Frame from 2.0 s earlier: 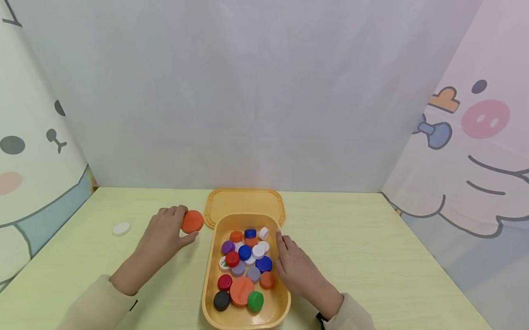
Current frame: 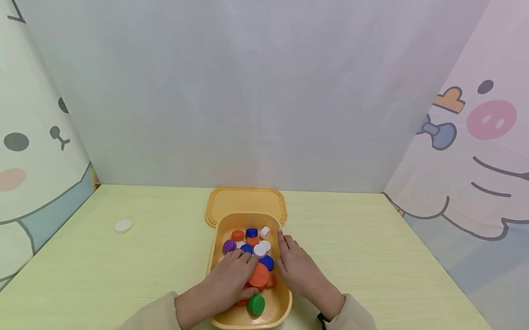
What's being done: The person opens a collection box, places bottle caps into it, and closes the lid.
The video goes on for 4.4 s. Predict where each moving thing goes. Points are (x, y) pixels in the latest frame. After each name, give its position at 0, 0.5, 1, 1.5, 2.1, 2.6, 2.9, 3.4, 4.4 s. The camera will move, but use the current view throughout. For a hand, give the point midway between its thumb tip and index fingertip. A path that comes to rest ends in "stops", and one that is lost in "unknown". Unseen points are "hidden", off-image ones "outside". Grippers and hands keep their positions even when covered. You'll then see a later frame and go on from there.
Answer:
left hand: (259, 281) (252, 275) (227, 249) (188, 230) (147, 226) (120, 232) (113, 234) (113, 234) (119, 235)

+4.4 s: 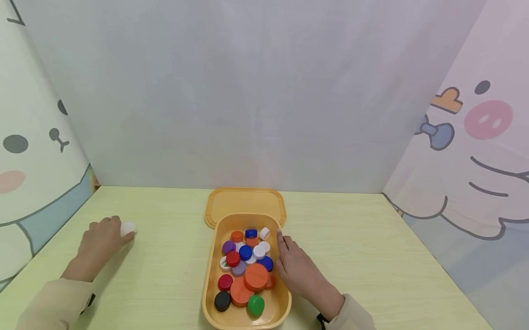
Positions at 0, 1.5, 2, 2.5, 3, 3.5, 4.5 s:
flat white bottle cap: (127, 229) (228, 268) (231, 281) stops
left hand: (118, 237) (227, 274) (232, 290) (228, 292) (235, 277) (223, 234) (201, 218)

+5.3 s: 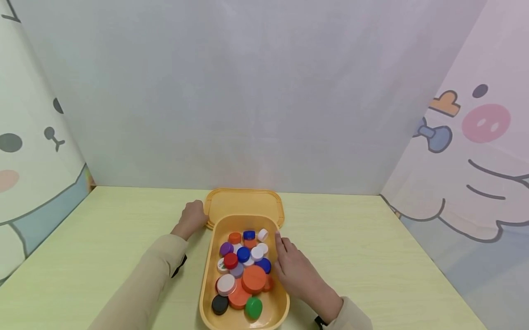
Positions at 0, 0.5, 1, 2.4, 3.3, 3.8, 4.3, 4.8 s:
yellow plastic box lid: (244, 209) (244, 207) (244, 201) (251, 193) (251, 194) (247, 202) (253, 222) (252, 226)
left hand: (200, 218) (199, 217) (197, 214) (204, 203) (207, 192) (207, 196) (212, 201) (222, 207)
right hand: (275, 249) (275, 249) (276, 247) (293, 202) (295, 197) (286, 211) (267, 241) (256, 264)

